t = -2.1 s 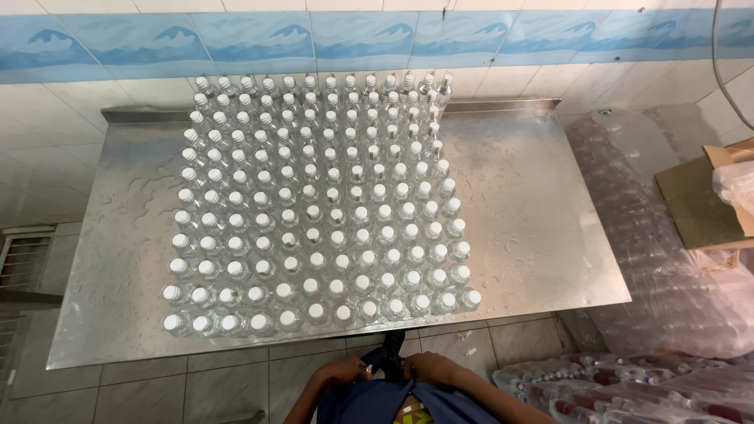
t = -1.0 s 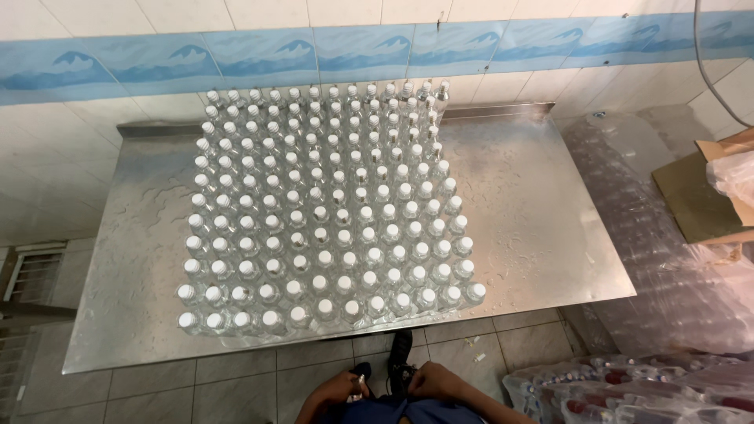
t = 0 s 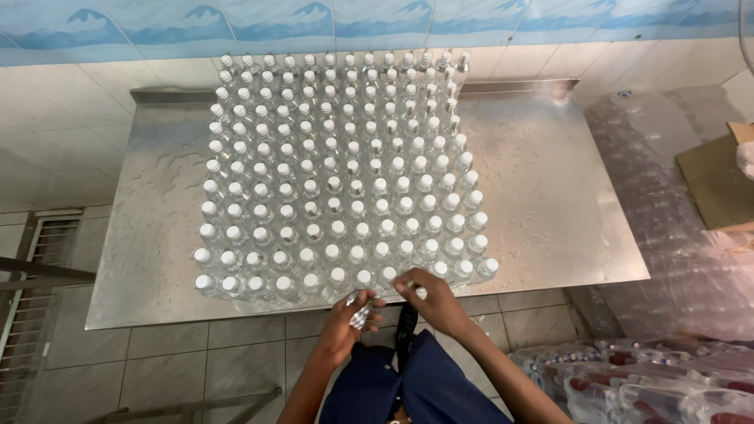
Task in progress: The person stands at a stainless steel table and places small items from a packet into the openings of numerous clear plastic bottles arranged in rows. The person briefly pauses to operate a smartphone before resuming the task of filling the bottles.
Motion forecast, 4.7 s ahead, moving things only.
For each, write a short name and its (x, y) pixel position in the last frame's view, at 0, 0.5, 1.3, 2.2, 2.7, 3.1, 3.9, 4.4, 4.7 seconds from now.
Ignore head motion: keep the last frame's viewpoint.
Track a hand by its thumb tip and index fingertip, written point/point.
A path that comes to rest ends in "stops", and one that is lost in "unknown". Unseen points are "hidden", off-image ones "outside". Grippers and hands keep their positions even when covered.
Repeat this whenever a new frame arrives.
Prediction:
bunch of clear printed cap seals: (360, 313) (417, 281) (438, 231) (459, 220) (442, 229) (410, 244) (398, 256) stops
clear plastic cap seal: hidden hidden hidden (464, 202) (457, 172) (433, 134) (432, 110) (434, 123) (434, 127)
left hand: (364, 295)/(375, 294) (414, 251)/(432, 264) (442, 218)/(453, 227) (465, 205)/(472, 213) (450, 214)/(457, 222) (415, 226)/(423, 231) (400, 239)/(409, 242) stops
right hand: (397, 289)/(393, 287) (418, 264)/(413, 244) (483, 188)/(470, 181) (468, 211)/(456, 188) (456, 177)/(450, 169) (437, 128)/(430, 129) (435, 111)/(429, 104) (434, 123)/(426, 121) (434, 133)/(430, 125)

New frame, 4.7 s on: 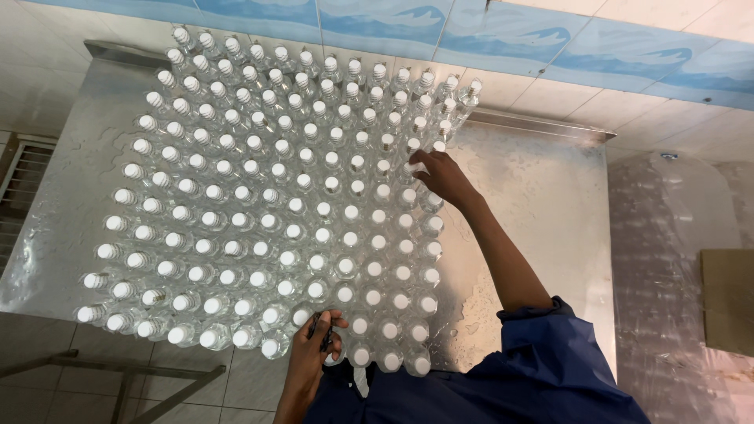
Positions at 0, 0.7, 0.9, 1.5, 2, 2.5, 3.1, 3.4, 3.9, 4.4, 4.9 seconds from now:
bunch of clear printed cap seals: (320, 333) (357, 308) (369, 323) (333, 328) (314, 340) (318, 342) (309, 347) (304, 350) (304, 351) (335, 346) (325, 357)
clear plastic cap seal: hidden hidden (371, 297) (370, 247) (381, 182) (385, 188) (386, 188) (387, 187) (385, 188) hidden hidden
left hand: (326, 312)/(341, 314) (340, 287)/(381, 289) (364, 298)/(391, 301) (331, 308)/(353, 304) (308, 321)/(330, 316) (311, 322)/(332, 318) (303, 328)/(325, 323) (299, 330)/(321, 324) (297, 331)/(319, 326) (325, 324)/(363, 327) (323, 340)/(347, 345)
right hand: (414, 175)/(412, 165) (363, 313)/(352, 277) (369, 306)/(361, 280) (373, 251)/(368, 240) (381, 183)/(375, 175) (384, 195)/(378, 178) (383, 200)/(377, 183) (384, 202)/(381, 182) (390, 200)/(377, 181) (336, 337)/(327, 315) (329, 334)/(325, 314)

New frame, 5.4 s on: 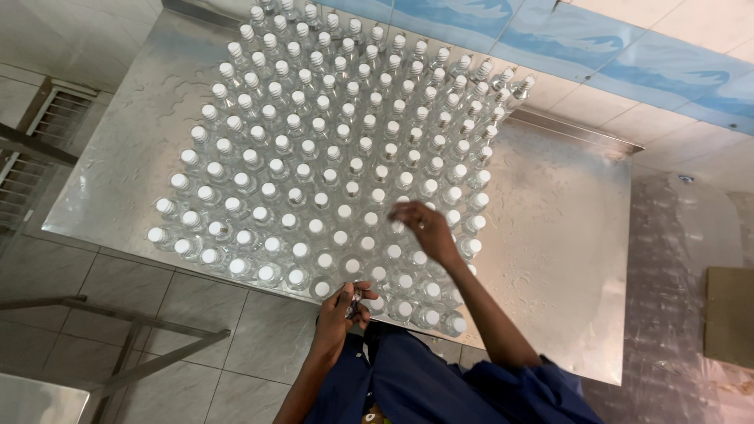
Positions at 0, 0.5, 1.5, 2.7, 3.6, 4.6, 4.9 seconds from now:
bunch of clear printed cap seals: (353, 303) (340, 311) (350, 306) (380, 297) (365, 298) (366, 297) (372, 296)
clear plastic cap seal: (396, 218) (405, 170) hidden hidden hidden hidden hidden
clear plastic cap seal: hidden hidden hidden (388, 283) (461, 158) (462, 166) (459, 170)
left hand: (349, 284)/(369, 286) (333, 292)/(354, 291) (348, 287)/(366, 282) (379, 279)/(395, 284) (361, 278)/(376, 277) (361, 279)/(377, 280) (369, 279)/(384, 279)
right hand: (401, 212)/(391, 215) (407, 169)/(400, 166) (391, 238)/(386, 229) (397, 280)/(389, 269) (460, 160)/(459, 150) (464, 176)/(459, 158) (460, 179)/(452, 163)

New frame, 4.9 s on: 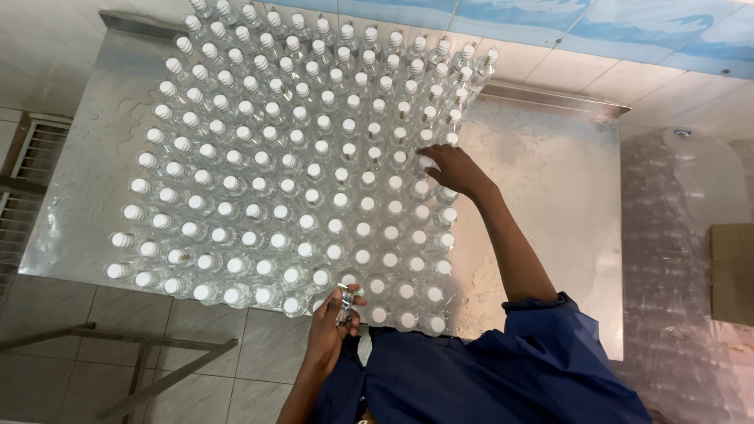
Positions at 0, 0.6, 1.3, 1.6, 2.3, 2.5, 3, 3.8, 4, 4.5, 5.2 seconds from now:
bunch of clear printed cap seals: (344, 306) (372, 305) (377, 300) (366, 297) (376, 296) (376, 297) (377, 298) (398, 307) (381, 306) (346, 314) (330, 322)
clear plastic cap seal: hidden (376, 278) (422, 237) (463, 151) (454, 161) (452, 164) (451, 165) hidden hidden hidden hidden
clear plastic cap seal: hidden hidden hidden hidden hidden hidden hidden hidden (387, 283) (395, 172) (398, 181)
left hand: (338, 290)/(357, 287) (372, 284)/(388, 282) (384, 282)/(399, 287) (372, 279)/(387, 282) (380, 277)/(394, 280) (379, 277)/(393, 280) (379, 277)/(394, 280) (399, 282)/(419, 288) (385, 285)/(400, 287) (345, 296)/(365, 294) (326, 299)/(348, 298)
right hand: (428, 171)/(417, 155) (378, 290)/(368, 264) (421, 238)/(418, 236) (469, 154)/(469, 140) (454, 167)/(452, 158) (449, 173)/(452, 146) (448, 173)/(452, 154) (401, 286)/(392, 265) (388, 278)/(381, 268) (400, 174)/(397, 170) (403, 183)/(403, 172)

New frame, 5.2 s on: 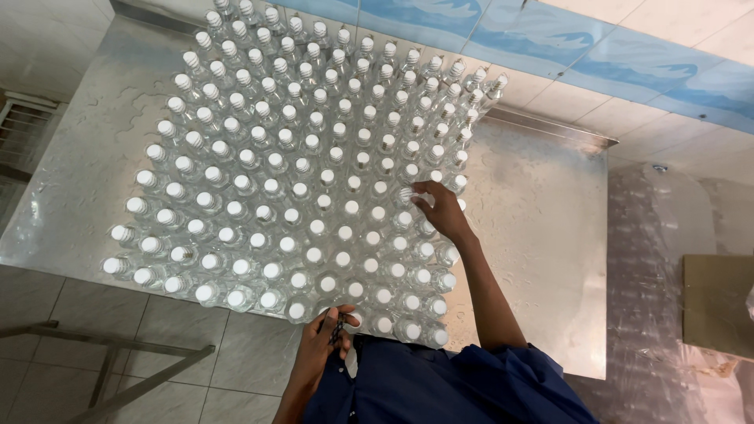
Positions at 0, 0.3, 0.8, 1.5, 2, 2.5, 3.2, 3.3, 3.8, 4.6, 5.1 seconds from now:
bunch of clear printed cap seals: (336, 331) (340, 328) (346, 325) (374, 326) (370, 319) (350, 322) (352, 322) (350, 323) (359, 319) (384, 316) (379, 319)
clear plastic cap seal: hidden hidden hidden (383, 303) (412, 257) (431, 197) (431, 201) (432, 201) hidden hidden hidden
clear plastic cap seal: hidden hidden hidden hidden hidden hidden hidden hidden hidden (390, 296) (462, 199)
left hand: (334, 308)/(354, 308) (338, 307)/(358, 308) (344, 303)/(363, 298) (381, 305)/(396, 304) (374, 299)/(391, 298) (352, 299)/(369, 299) (351, 301)/(369, 302) (349, 302)/(367, 302) (352, 299)/(380, 306) (389, 305)/(405, 309) (381, 295)/(397, 301)
right hand: (412, 197)/(412, 187) (407, 200)/(412, 185) (399, 225)/(399, 207) (385, 303)/(379, 291) (415, 260)/(408, 254) (439, 195)/(430, 189) (432, 208)/(432, 185) (432, 209)/(430, 187) (395, 279)/(393, 261) (400, 295)/(394, 283) (466, 199)/(464, 192)

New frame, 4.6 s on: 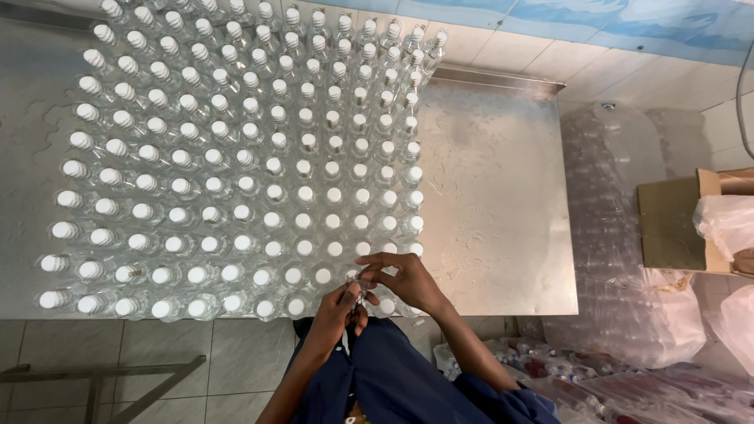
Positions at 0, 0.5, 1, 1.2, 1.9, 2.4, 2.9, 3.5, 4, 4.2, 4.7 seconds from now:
bunch of clear printed cap seals: (355, 297) (350, 300) (347, 297) (347, 298) (338, 307) (338, 319) (325, 327) (302, 321) (274, 334) (276, 331) (276, 328)
clear plastic cap seal: (357, 276) (415, 166) (415, 173) (415, 172) (413, 172) hidden hidden hidden hidden hidden hidden
clear plastic cap seal: hidden hidden hidden hidden hidden (333, 294) (326, 302) (322, 259) (293, 187) (302, 185) (307, 190)
left hand: (356, 285)/(375, 285) (348, 276)/(367, 279) (345, 276)/(363, 278) (346, 277)/(364, 278) (335, 285)/(353, 285) (337, 298)/(357, 300) (325, 306)/(343, 302) (302, 302)/(324, 300) (262, 312)/(288, 308) stops
right hand: (366, 273)/(358, 262) (419, 165)/(416, 158) (424, 171)/(417, 165) (416, 181)/(417, 160) (416, 183)/(416, 161) (341, 307)/(324, 279) (328, 322)/(320, 289) (319, 264)/(318, 251) (298, 185)/(289, 183) (305, 186)/(295, 180) (314, 191)/(299, 177)

